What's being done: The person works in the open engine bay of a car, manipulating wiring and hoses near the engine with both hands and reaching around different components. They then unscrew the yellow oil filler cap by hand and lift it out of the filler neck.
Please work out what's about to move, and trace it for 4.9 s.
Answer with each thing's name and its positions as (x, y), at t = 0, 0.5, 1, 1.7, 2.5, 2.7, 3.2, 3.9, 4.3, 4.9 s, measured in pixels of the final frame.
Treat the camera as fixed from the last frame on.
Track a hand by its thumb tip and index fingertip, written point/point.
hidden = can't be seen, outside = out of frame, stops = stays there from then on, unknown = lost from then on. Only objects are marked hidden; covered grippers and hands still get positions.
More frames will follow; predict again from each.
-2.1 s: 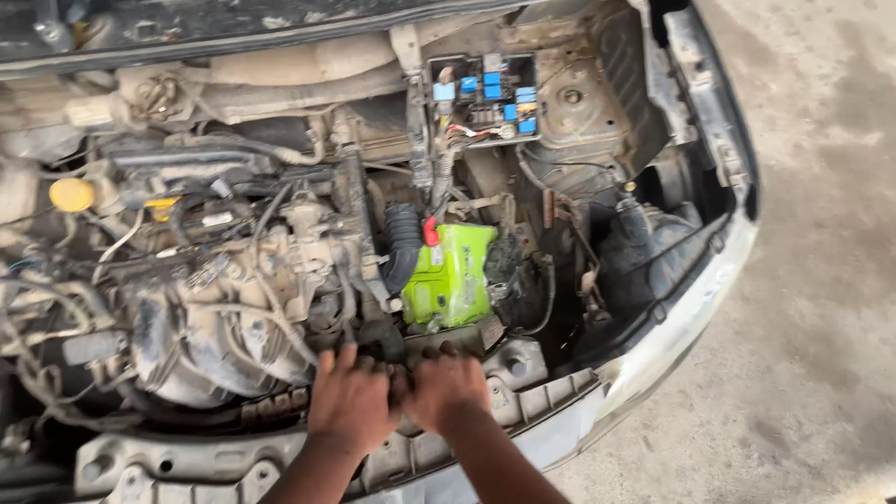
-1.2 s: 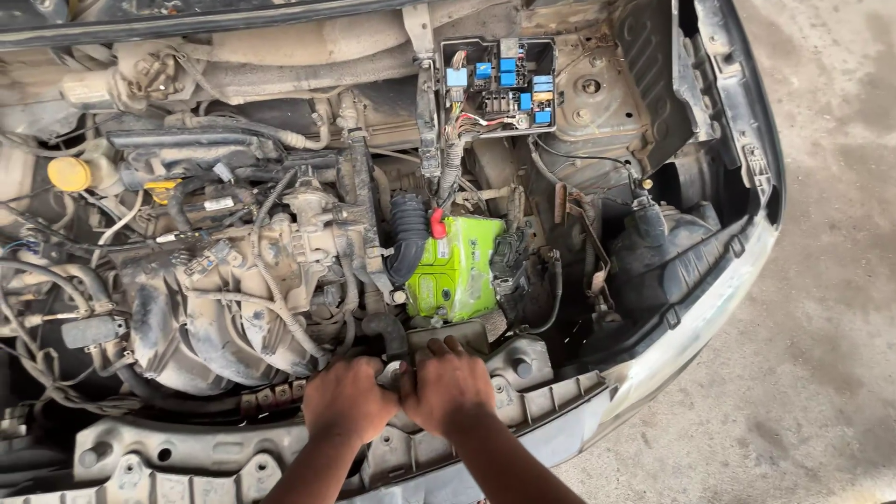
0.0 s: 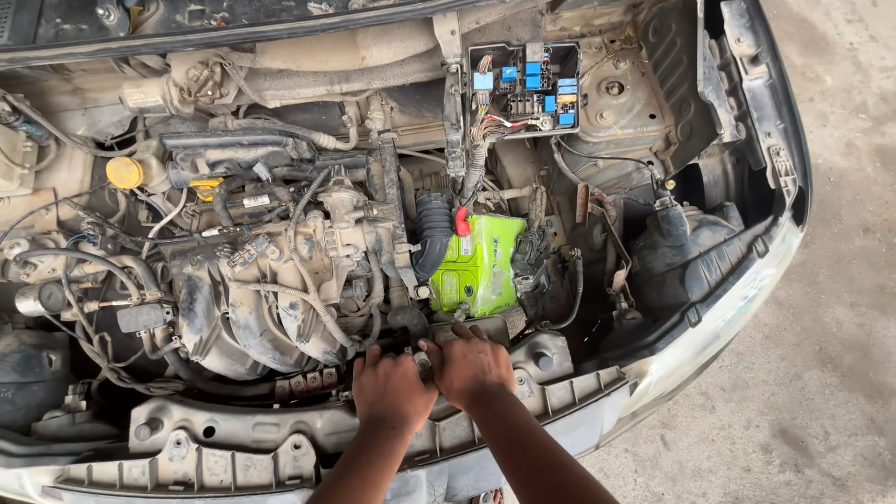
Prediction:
metal radiator cap: (423, 363) (423, 363) (423, 363) hidden hidden hidden (410, 358) (421, 316) (432, 324) (435, 352)
left hand: (425, 373)/(408, 384) (430, 351)/(410, 382) (385, 361)/(376, 369) (362, 352)/(361, 354) (364, 354)/(364, 354) (365, 353)/(364, 354) (365, 351)/(364, 354) (366, 352)/(364, 353) (366, 351)/(365, 354) (366, 353)/(366, 362)
right hand: (424, 341)/(438, 339) (427, 333)/(445, 332) (405, 384)/(430, 336) (419, 394)/(426, 362) (416, 390)/(426, 348) (416, 363)/(426, 344) (426, 374)/(424, 355) (415, 339)/(423, 328) (432, 349)/(436, 325) (436, 380)/(432, 363)

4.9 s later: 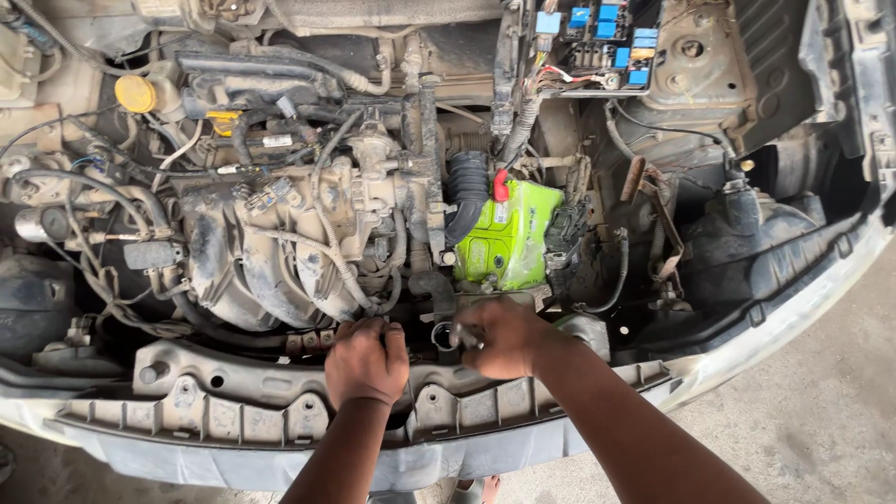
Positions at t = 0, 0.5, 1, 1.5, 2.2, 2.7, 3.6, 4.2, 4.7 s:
metal radiator cap: (469, 336) (458, 331) (478, 314) (442, 336) hidden hidden hidden hidden (449, 356)
right hand: (466, 366)/(462, 345) (471, 351)/(455, 343) (471, 341)/(464, 319) (444, 357)/(447, 298) (440, 345)/(446, 322) (438, 348)/(439, 325) (435, 323)/(454, 311) (431, 331)/(462, 313) (472, 369)/(437, 338)

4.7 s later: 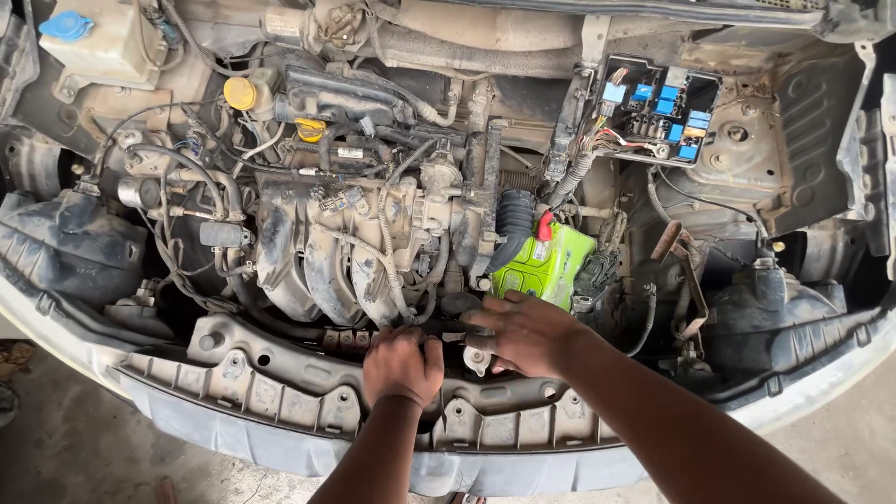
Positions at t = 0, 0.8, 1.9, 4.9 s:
left hand: (428, 337)/(420, 346) (430, 335)/(422, 347) (426, 332)/(416, 341) (317, 136)/(300, 148)
right hand: (497, 373)/(468, 341) (479, 375)/(503, 358) (453, 347)/(467, 350) (363, 217)/(372, 198)

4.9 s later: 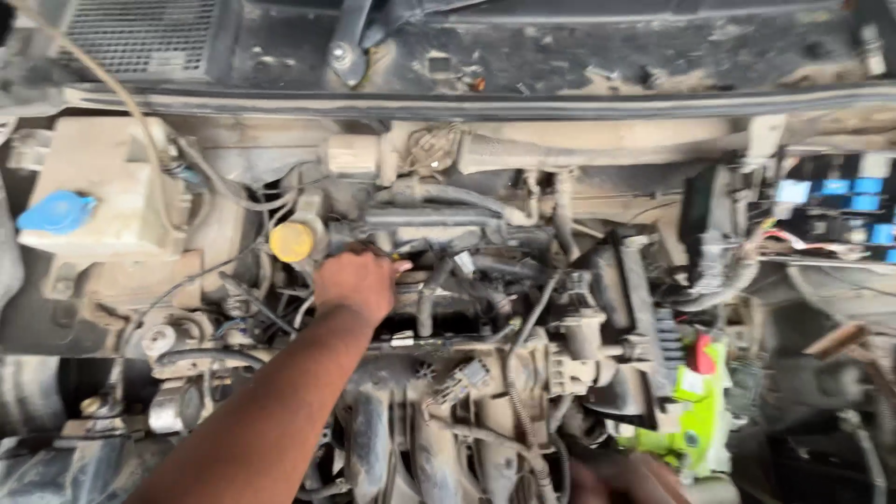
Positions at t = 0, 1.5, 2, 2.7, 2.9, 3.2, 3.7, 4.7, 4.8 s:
left hand: (397, 262)/(372, 274) (375, 277)/(359, 263) (379, 276)/(359, 265) (382, 249)/(346, 261) (373, 251)/(348, 265) (313, 226)/(303, 240) (301, 240)/(266, 243) (268, 266)/(248, 229) (231, 250)/(218, 213)
right hand: (551, 440)/(558, 407) (388, 276)/(383, 255) (384, 269)/(385, 261) (382, 232)/(398, 193) (383, 237)/(405, 199) (388, 240)/(407, 202) (383, 234)/(405, 195) (305, 251)/(318, 221) (307, 253)/(321, 228)

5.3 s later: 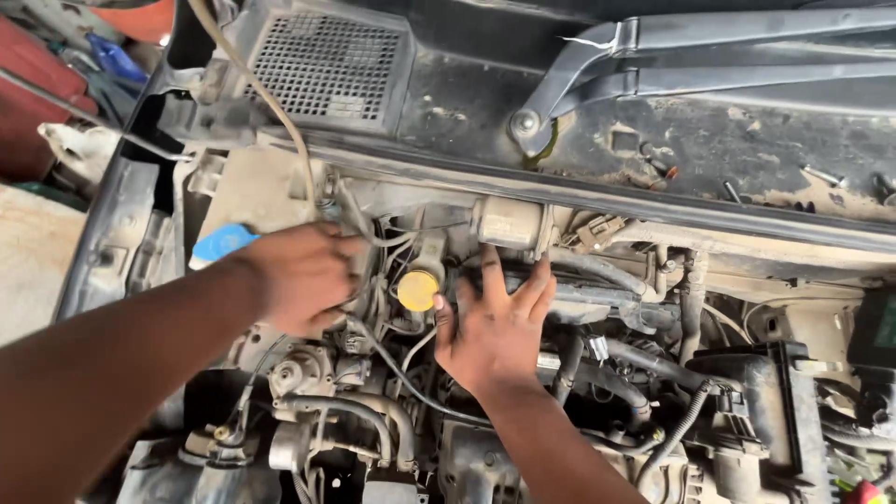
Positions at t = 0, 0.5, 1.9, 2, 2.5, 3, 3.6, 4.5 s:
round yellow filler cap with stem: (417, 290) (417, 290) (426, 279) (425, 279) (430, 278) (433, 282) (438, 312) (448, 314)
left hand: (322, 314)/(311, 285) (331, 315)/(367, 271) (347, 308)/(400, 254) (344, 308)/(395, 253) (345, 311)/(408, 267) (348, 315)/(404, 260) (342, 316)/(393, 256) (362, 307)/(370, 247)
right hand: (443, 302)/(462, 278) (426, 330)/(450, 280) (421, 306)/(432, 256) (424, 307)/(432, 257) (414, 303)/(435, 257) (408, 302)/(438, 263) (412, 329)/(444, 300) (426, 335)/(452, 312)

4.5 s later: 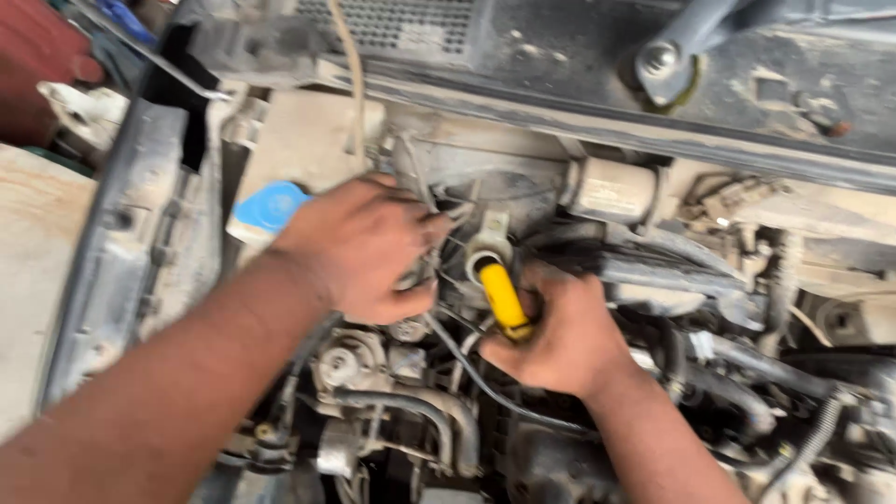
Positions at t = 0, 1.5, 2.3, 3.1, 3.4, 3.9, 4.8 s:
left hand: (416, 301)/(422, 227) (435, 251)/(438, 260) (440, 254)/(444, 261) (470, 288)/(477, 260) (470, 282)/(478, 268) (456, 276)/(467, 276) (454, 279)/(465, 286)
right hand: (492, 338)/(523, 310) (485, 353)/(525, 310) (478, 352)/(519, 308) (488, 344)/(516, 300) (492, 336)/(504, 264) (488, 343)/(494, 255) (502, 310)/(501, 293)

